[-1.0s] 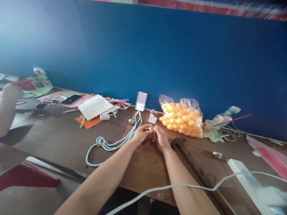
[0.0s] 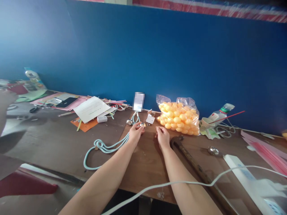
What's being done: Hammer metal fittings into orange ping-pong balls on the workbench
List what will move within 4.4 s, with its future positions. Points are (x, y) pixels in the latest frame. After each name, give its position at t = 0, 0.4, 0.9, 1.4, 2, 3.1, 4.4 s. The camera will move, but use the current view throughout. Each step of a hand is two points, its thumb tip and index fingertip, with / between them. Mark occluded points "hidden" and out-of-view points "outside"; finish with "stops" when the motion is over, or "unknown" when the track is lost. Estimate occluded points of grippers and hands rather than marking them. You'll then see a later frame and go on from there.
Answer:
orange ball with shiny metal cap: (143, 125) (142, 125) (143, 124) (146, 124) (147, 126) (149, 128) (151, 130)
claw hammer with wooden handle: (192, 164) (192, 164) (192, 164) (192, 164) (192, 164) (192, 164) (184, 169)
left hand: (144, 125)/(142, 122) (144, 124)/(141, 122) (144, 124)/(141, 122) (144, 123)/(144, 121) (144, 125)/(145, 122) (148, 128)/(149, 124) (154, 134)/(152, 126)
right hand: (157, 127)/(156, 128) (151, 127)/(149, 126) (150, 125)/(148, 126) (153, 127)/(155, 129) (154, 128)/(154, 129) (155, 131)/(155, 131) (176, 153)/(175, 159)

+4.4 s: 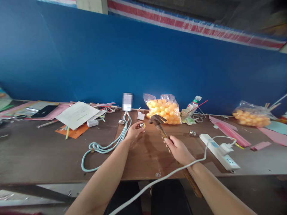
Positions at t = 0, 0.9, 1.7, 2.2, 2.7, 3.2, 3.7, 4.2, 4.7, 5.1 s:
orange ball with shiny metal cap: (143, 125) (143, 125) (137, 123) (136, 124) (137, 123) (138, 124) (137, 123) (142, 124) stops
claw hammer with wooden handle: (173, 149) (165, 150) (175, 145) (180, 144) (179, 142) stops
left hand: (146, 128)/(143, 122) (145, 130)/(143, 122) (139, 126)/(136, 120) (139, 126)/(136, 121) (139, 126)/(136, 121) (140, 126)/(137, 121) (141, 125)/(137, 120) (145, 125)/(142, 121) stops
right hand: (165, 138)/(165, 143) (159, 139)/(158, 144) (170, 140)/(171, 141) (177, 142)/(178, 138) (145, 132)/(146, 130) (145, 131)/(146, 132) (146, 131)/(147, 132) (147, 125)/(147, 126) (148, 124)/(147, 124) (149, 124)/(148, 124)

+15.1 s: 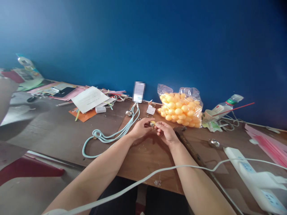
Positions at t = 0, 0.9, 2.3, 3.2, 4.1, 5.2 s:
orange ball with shiny metal cap: (152, 124) (152, 126) (153, 125) (151, 121) (151, 123) (141, 118)
claw hammer with wooden handle: (194, 155) (194, 155) (194, 155) (194, 155) (178, 163) (195, 155)
left hand: (154, 128)/(155, 120) (153, 130)/(155, 123) (155, 129)/(154, 120) (149, 119)/(151, 118) (152, 123)/(154, 120) (143, 115)/(142, 115)
right hand: (156, 124)/(157, 125) (155, 125)/(157, 127) (155, 122)/(154, 126) (186, 146)/(191, 148) (169, 137)/(165, 141) (189, 150)/(193, 151)

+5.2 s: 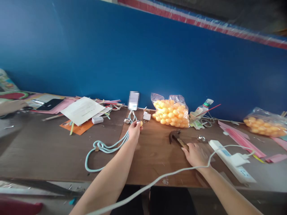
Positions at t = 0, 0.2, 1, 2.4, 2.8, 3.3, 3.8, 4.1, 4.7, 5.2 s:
orange ball with shiny metal cap: (140, 124) (139, 123) (142, 123) (150, 126) stops
left hand: (141, 121)/(140, 121) (141, 120)/(139, 121) (143, 121)/(141, 120) (150, 125)/(149, 122) (150, 125)/(149, 122) (150, 125)/(150, 123) (152, 125)/(151, 123) stops
right hand: (184, 147)/(187, 147) (173, 135)/(172, 132) (150, 123)/(149, 122) (155, 126)/(153, 126) stops

